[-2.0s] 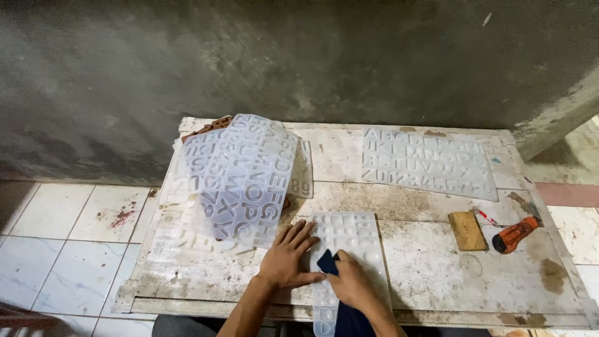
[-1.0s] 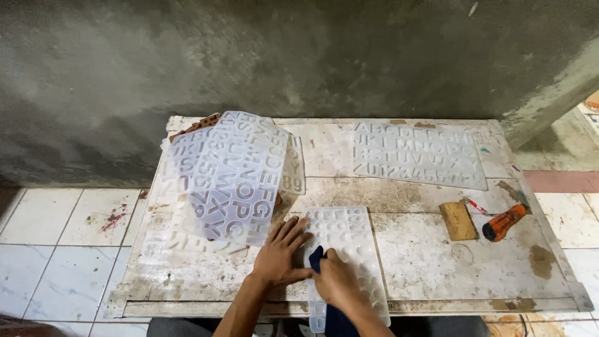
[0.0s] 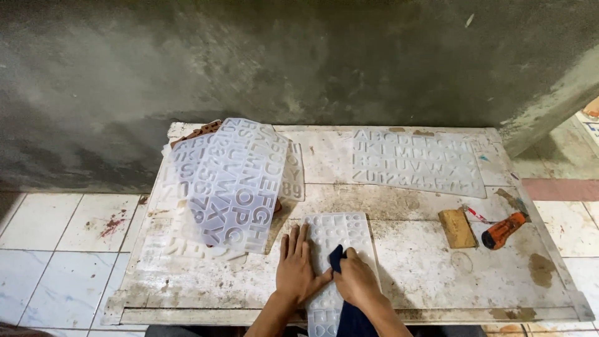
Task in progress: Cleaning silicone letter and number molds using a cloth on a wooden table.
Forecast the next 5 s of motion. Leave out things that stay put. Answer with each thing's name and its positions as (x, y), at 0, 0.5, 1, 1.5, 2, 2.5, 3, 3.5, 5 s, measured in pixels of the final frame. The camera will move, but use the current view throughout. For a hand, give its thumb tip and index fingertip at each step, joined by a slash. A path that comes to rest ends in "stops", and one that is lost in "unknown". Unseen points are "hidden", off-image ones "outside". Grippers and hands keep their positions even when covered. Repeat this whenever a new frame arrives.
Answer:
dark blue cloth: (351, 307) (372, 303) (365, 301) (382, 305) (379, 314) (372, 312) (380, 316) (383, 316) (384, 319)
left hand: (336, 269)/(307, 238) (335, 270)/(307, 242) (338, 271)/(331, 234) (338, 274)/(333, 236) (347, 272)/(334, 235) (347, 270)/(334, 234) (347, 272)/(333, 235) (347, 271)/(334, 234) (334, 267)/(335, 238)
right hand: (334, 272)/(342, 275) (356, 271)/(368, 250) (347, 271)/(353, 271) (366, 268)/(373, 269) (357, 271)/(371, 279) (351, 272)/(363, 277) (357, 272)/(370, 278) (357, 270)/(372, 253) (366, 275)/(368, 279)

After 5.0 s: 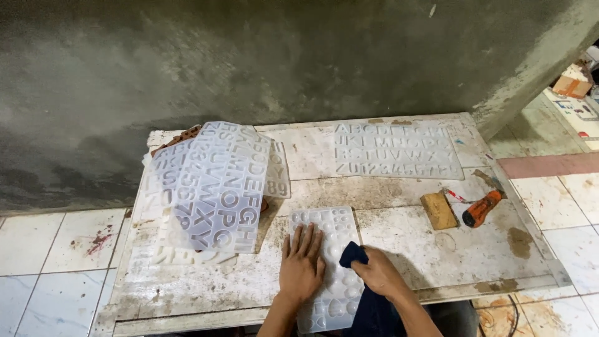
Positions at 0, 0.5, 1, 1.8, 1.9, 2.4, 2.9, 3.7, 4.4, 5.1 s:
dark blue cloth: (374, 303) (381, 303) (375, 316) (382, 289) (382, 279) (377, 280) (376, 267) (367, 263) (362, 264) (363, 272)
left hand: (322, 259)/(321, 231) (322, 257)/(319, 229) (335, 260)/(320, 228) (335, 261)/(319, 228) (334, 261)/(319, 229) (336, 261)/(318, 229) (349, 265)/(333, 231) (349, 265)/(334, 231) (349, 265)/(332, 231) (340, 265)/(327, 235)
right hand: (354, 263)/(356, 267) (365, 264)/(369, 269) (348, 282)/(361, 284) (353, 246)/(362, 242) (360, 238)/(363, 243) (349, 238)/(361, 240) (352, 222)/(363, 208) (344, 213)/(354, 219) (335, 220)/(346, 221) (336, 229)/(346, 230)

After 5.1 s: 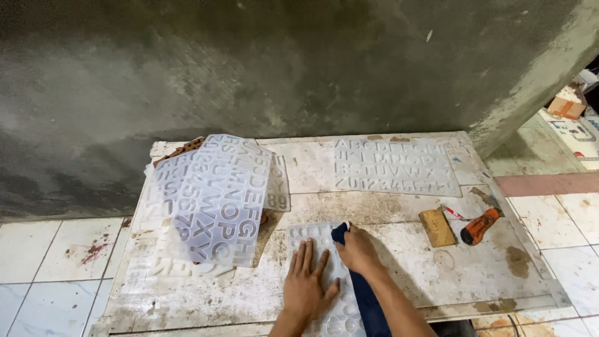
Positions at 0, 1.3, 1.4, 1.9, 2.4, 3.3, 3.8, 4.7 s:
dark blue cloth: (362, 287) (377, 293) (380, 294) (372, 279) (358, 288) (376, 282) (379, 286) (377, 287)
left hand: (339, 280)/(327, 249) (313, 279)/(312, 254) (314, 278)/(312, 255) (313, 278)/(312, 254) (314, 280)/(313, 257) (315, 280)/(313, 257) (303, 272)/(286, 246) (302, 264)/(293, 236)
right hand: (335, 243)/(346, 245) (336, 262)/(344, 260) (337, 260)/(347, 258) (319, 244)/(325, 246) (331, 246)/(341, 253) (327, 256)/(335, 257) (327, 254)/(335, 248) (325, 250)/(333, 256)

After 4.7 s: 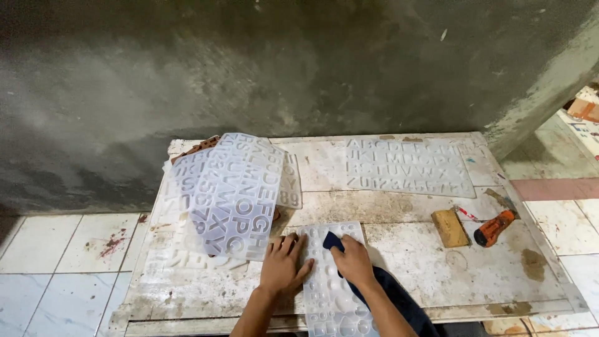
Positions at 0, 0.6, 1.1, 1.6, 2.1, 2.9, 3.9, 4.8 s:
left hand: (313, 260)/(304, 233) (308, 253)/(301, 227) (304, 251)/(301, 227) (304, 250)/(299, 226) (304, 251)/(300, 227) (305, 251)/(303, 227) (307, 253)/(301, 227) (307, 256)/(303, 229)
right hand: (335, 247)/(344, 254) (340, 262)/(346, 268) (328, 271)/(333, 262) (325, 254)/(332, 245) (306, 251)/(312, 249) (327, 286)/(336, 292) (319, 254)/(322, 248) (319, 265)/(322, 263)

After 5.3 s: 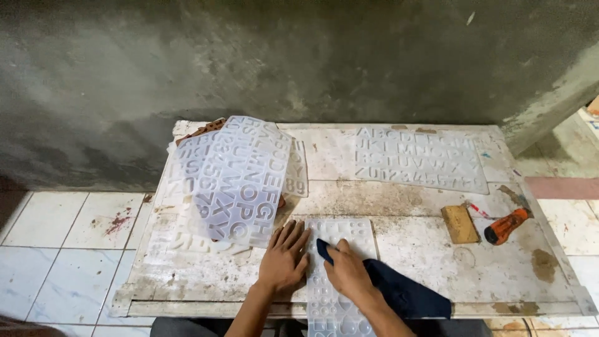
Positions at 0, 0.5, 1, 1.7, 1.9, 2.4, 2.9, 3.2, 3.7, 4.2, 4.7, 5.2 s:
dark blue cloth: (394, 284) (394, 283) (394, 285) (397, 287) (397, 286) (398, 286) (395, 283) (391, 280) (392, 286) (394, 289) (375, 286) (374, 279)
left hand: (308, 254)/(310, 228) (310, 263)/(307, 229) (311, 268)/(309, 233) stops
right hand: (325, 263)/(326, 256) (328, 255)/(328, 239) (320, 258)/(318, 248) (326, 266)/(329, 267) (329, 252)/(324, 249) (326, 273)/(334, 273) (327, 245)/(336, 233) (313, 242)/(319, 237) (318, 264)/(321, 257) (326, 264)/(326, 270) (336, 235)/(341, 234) (349, 232)/(353, 239)

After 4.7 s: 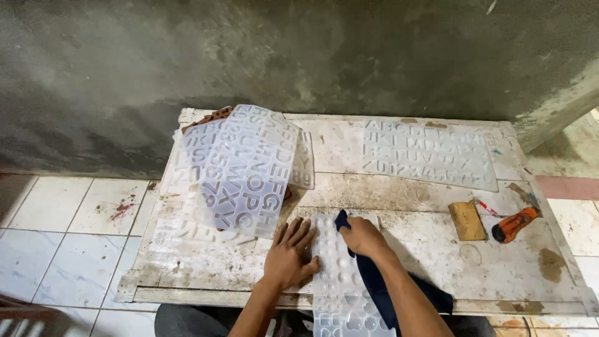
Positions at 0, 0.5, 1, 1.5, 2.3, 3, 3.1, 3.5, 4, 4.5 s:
dark blue cloth: (379, 279) (379, 272) (375, 262) (374, 263) (389, 271) (400, 277) (399, 277) (390, 288) (395, 288) (404, 281)
right hand: (341, 227)/(347, 226) (355, 225)/(359, 232) (338, 221)/(351, 197) (337, 217)/(348, 196) (345, 239)/(342, 223) (340, 263)/(334, 254) (338, 266)/(330, 248) (361, 254)/(358, 260) (351, 259)/(346, 261) (334, 267)/(333, 258)

